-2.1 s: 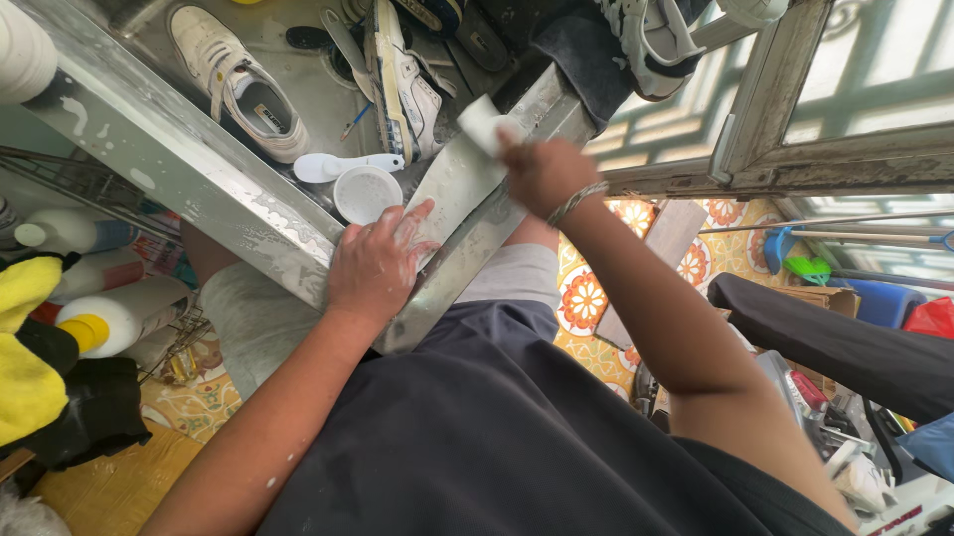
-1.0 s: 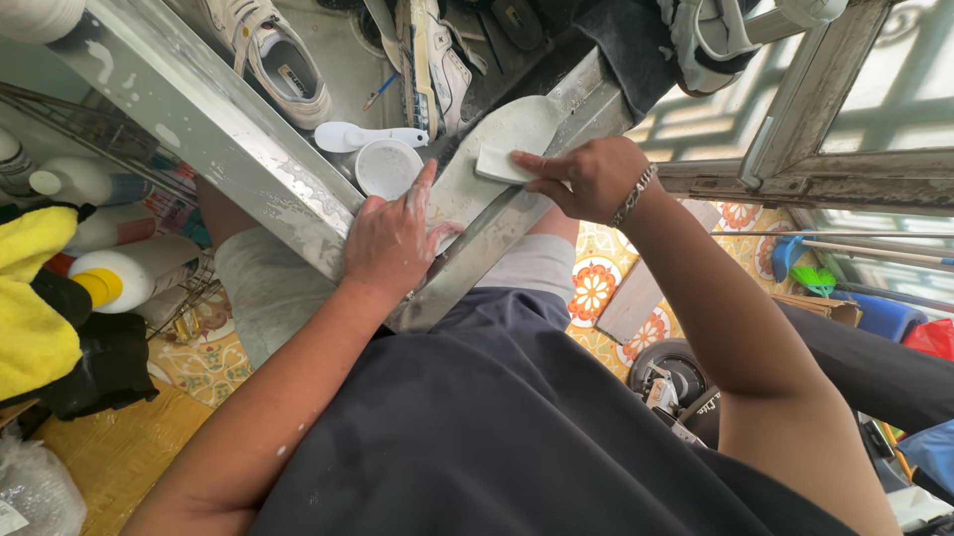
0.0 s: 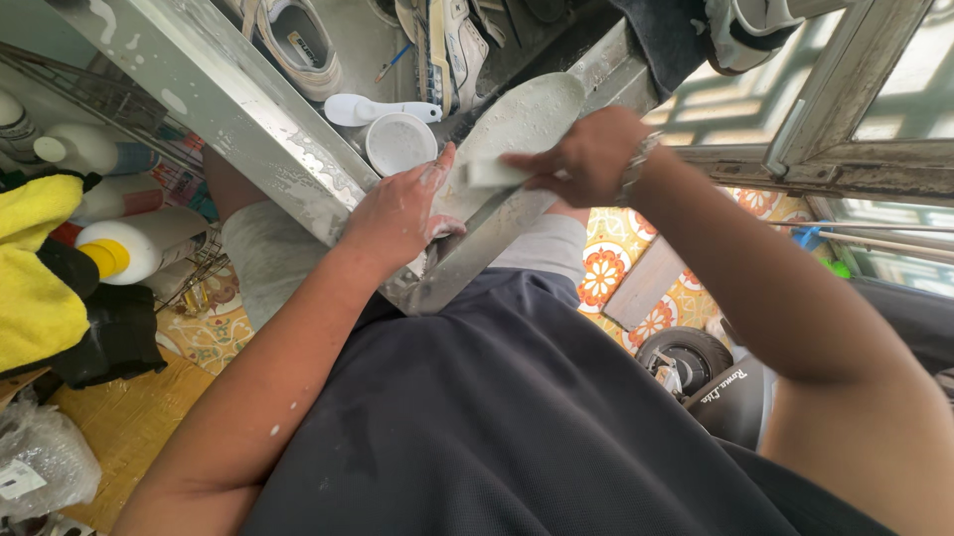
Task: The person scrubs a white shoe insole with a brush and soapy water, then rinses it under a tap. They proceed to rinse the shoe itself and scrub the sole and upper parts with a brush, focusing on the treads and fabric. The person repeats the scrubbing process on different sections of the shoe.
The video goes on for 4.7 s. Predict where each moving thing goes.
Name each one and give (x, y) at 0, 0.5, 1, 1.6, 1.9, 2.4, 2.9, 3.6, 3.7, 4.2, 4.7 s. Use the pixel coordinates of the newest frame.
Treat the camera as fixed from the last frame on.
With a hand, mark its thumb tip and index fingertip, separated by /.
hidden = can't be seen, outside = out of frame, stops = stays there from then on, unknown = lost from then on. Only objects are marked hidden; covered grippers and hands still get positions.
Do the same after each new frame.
white insole with green underside: (499, 149) (503, 146) (498, 151) (499, 146) (500, 145) (493, 149) (497, 145) (500, 141) (499, 141) (497, 143) (451, 103)
white scrub brush with dark bristles: (495, 174) (468, 196) (481, 171) (471, 171) (463, 181) (493, 154) (534, 119) (531, 122) (530, 121) (531, 123) (546, 161)
left hand: (460, 228)/(446, 142) (451, 231)/(451, 141) (452, 231)/(431, 130) (457, 234)/(418, 124) (454, 234)/(408, 120) (455, 232)/(428, 132) (453, 225)/(455, 164) (460, 229)/(455, 157) (460, 231)/(458, 156) (460, 228)/(447, 171) (453, 177)/(443, 136)
right hand: (531, 190)/(506, 163) (504, 212)/(480, 190) (522, 187)/(497, 158) (510, 198)/(484, 169) (499, 208)/(475, 175) (519, 188)/(510, 150) (548, 155)/(545, 117) (541, 159)/(540, 118) (541, 157)/(540, 118) (537, 163)/(541, 123) (496, 207)/(504, 205)

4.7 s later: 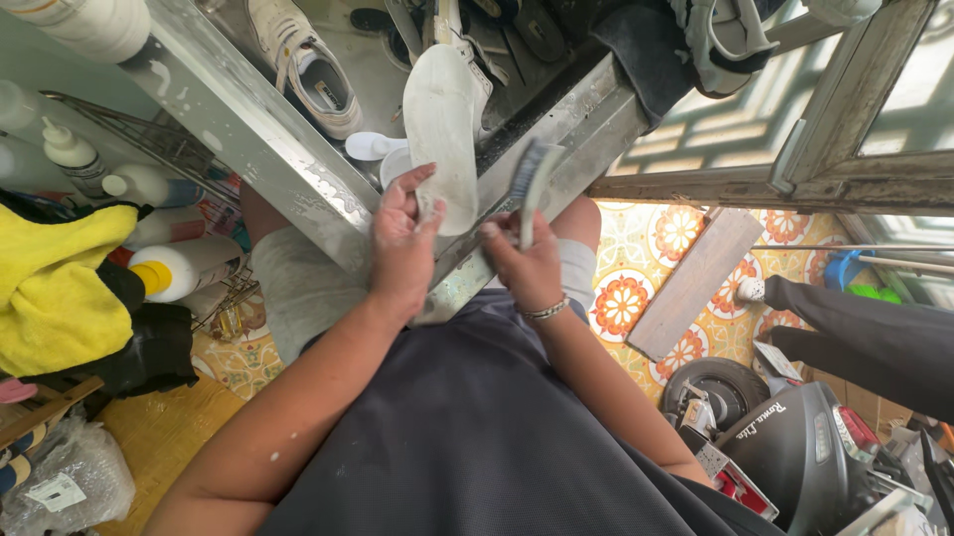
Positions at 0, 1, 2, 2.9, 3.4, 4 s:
white insole with green underside: (441, 137) (464, 189) (483, 175) (482, 173) (489, 163) (491, 161)
white scrub brush with dark bristles: (534, 186) (526, 97) (527, 151) (526, 153) (485, 189) (473, 181)
left hand: (445, 202)/(436, 166) (445, 232)/(383, 165) (473, 229)/(492, 198) (468, 232)/(486, 208) (464, 232)/(475, 219) (461, 233)/(478, 220)
right hand: (488, 230)/(496, 228) (536, 142)/(558, 117) (570, 177)/(534, 144) (558, 184)/(535, 156) (508, 220)/(495, 190) (501, 222)/(488, 186)

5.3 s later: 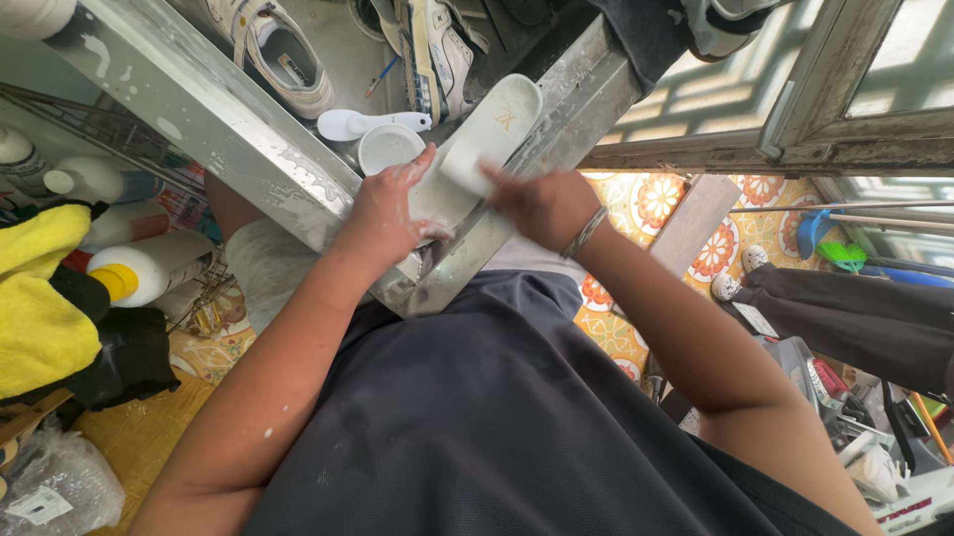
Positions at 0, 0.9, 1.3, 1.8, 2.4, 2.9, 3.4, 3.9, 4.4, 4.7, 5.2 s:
white insole with green underside: (474, 152) (468, 149) (467, 155) (472, 147) (458, 151) (399, 145) (382, 155) outside outside outside outside
white scrub brush with dark bristles: (471, 171) (490, 145) (530, 91) (472, 169) (594, 85) (551, 217) (440, 124) outside outside stops
left hand: (447, 239)/(428, 145) (433, 229)/(422, 140) (434, 230)/(426, 143) (430, 229)/(426, 143) (425, 204)/(410, 139) (400, 207)/(373, 136) (356, 174)/(344, 135) (361, 2)/outside outside outside outside
right hand: (495, 207)/(482, 167) (505, 186)/(495, 135) (530, 127)/(531, 120) (503, 203)/(493, 173) (581, 109)/(593, 73) (535, 226)/(545, 181) (461, 141)/(462, 98) outside outside outside outside

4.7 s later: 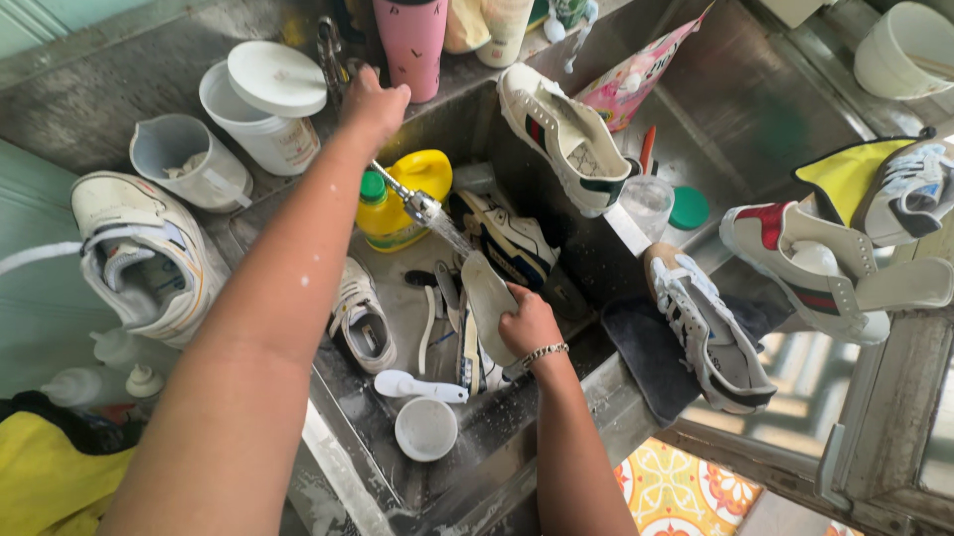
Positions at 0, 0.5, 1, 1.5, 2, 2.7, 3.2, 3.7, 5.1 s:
white insole with green underside: (490, 305) (491, 303) (494, 289) (487, 314) (483, 301) (505, 233) (546, 240) (540, 233) (468, 256)
metal tap handle: (347, 70) (346, 95) hidden hidden hidden hidden hidden hidden hidden
left hand: (404, 89)/(382, 77) (473, 284)/(476, 255) (474, 278)/(467, 286) (465, 269)/(463, 270) (447, 244)/(464, 250) (495, 266)/(504, 271) (527, 303)/(524, 319) (519, 287)/(511, 329) (482, 309)/(495, 310)
right hand: (511, 315)/(509, 285) (509, 317)/(505, 275) (523, 285)/(542, 249) (491, 280)/(490, 271) (477, 284)/(483, 287) (508, 247)/(507, 226) (540, 240)/(522, 208) (537, 217)/(524, 259) (472, 269)/(472, 240)

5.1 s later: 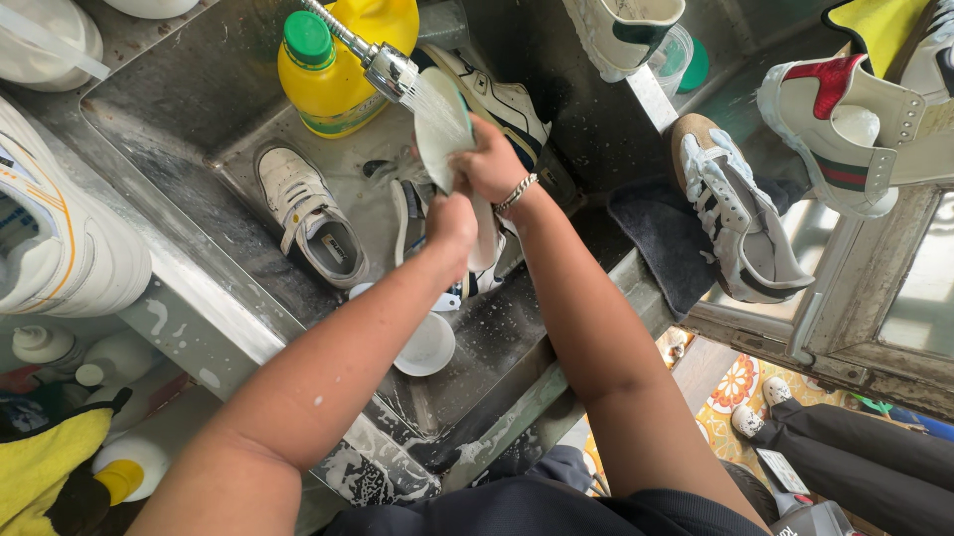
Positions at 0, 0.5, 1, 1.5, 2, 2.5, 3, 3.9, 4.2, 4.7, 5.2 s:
white insole with green underside: (444, 137) (466, 124) (453, 118) (458, 117) (474, 118) (501, 75) (448, 147) (494, 177) (477, 172) (473, 174) (495, 126)
left hand: (463, 200)/(478, 201) (460, 159)/(474, 177) (459, 155)/(468, 139) (439, 129)/(448, 132) (474, 122)/(467, 113) (452, 81)/(460, 109) (476, 215)/(472, 206) (499, 204)/(483, 227) (474, 185)/(464, 196) (482, 185)/(471, 202) (469, 199)/(440, 161)
right hand: (451, 152)/(448, 116) (467, 102)/(469, 126) (463, 126)/(468, 126) (465, 138)/(466, 109) (481, 133)/(485, 108) (494, 93)/(495, 99) (456, 132)/(455, 127) (502, 100)/(486, 111) (467, 130)/(466, 126) (477, 96)/(461, 133) (576, 81)/(457, 68)

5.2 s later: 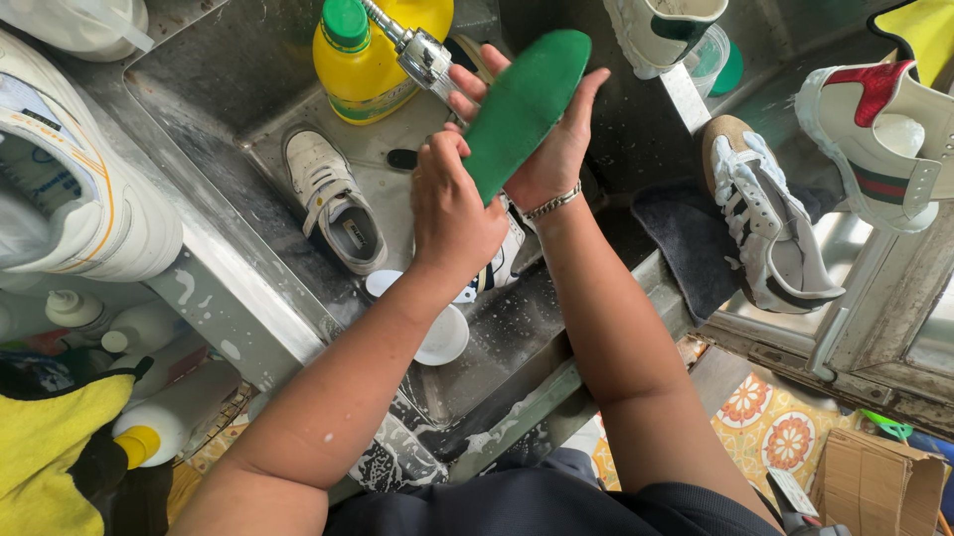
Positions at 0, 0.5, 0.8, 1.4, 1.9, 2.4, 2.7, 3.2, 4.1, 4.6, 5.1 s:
white insole with green underside: (522, 116) (538, 106) (539, 108) (480, 129) (497, 90) (494, 103) (489, 111) (490, 191) (371, 180) stops
white sneaker with navy sole: (499, 253) (499, 253) (499, 253) (499, 253) (499, 253) (499, 253) (499, 253) (499, 253) (480, 235) (495, 196) (557, 150)
left hand: (490, 189)/(464, 148) (515, 186)/(480, 153) (511, 189)/(480, 156) (487, 209)/(450, 145) (472, 137)/(449, 108) (478, 142)/(473, 131) (475, 139)/(473, 139) (477, 167)/(481, 159) (454, 150)/(415, 127) (452, 141)/(435, 131) (460, 140)/(495, 158)
right hand: (608, 75)/(488, 55) (561, 59)/(520, 88) (557, 56)/(528, 105) (481, 136)/(488, 98) (500, 106)/(498, 68) (512, 96)/(500, 81) (519, 91)/(493, 90) (502, 140)/(504, 124) (452, 178)/(478, 202) (492, 160)/(502, 136) (532, 99)/(516, 103)

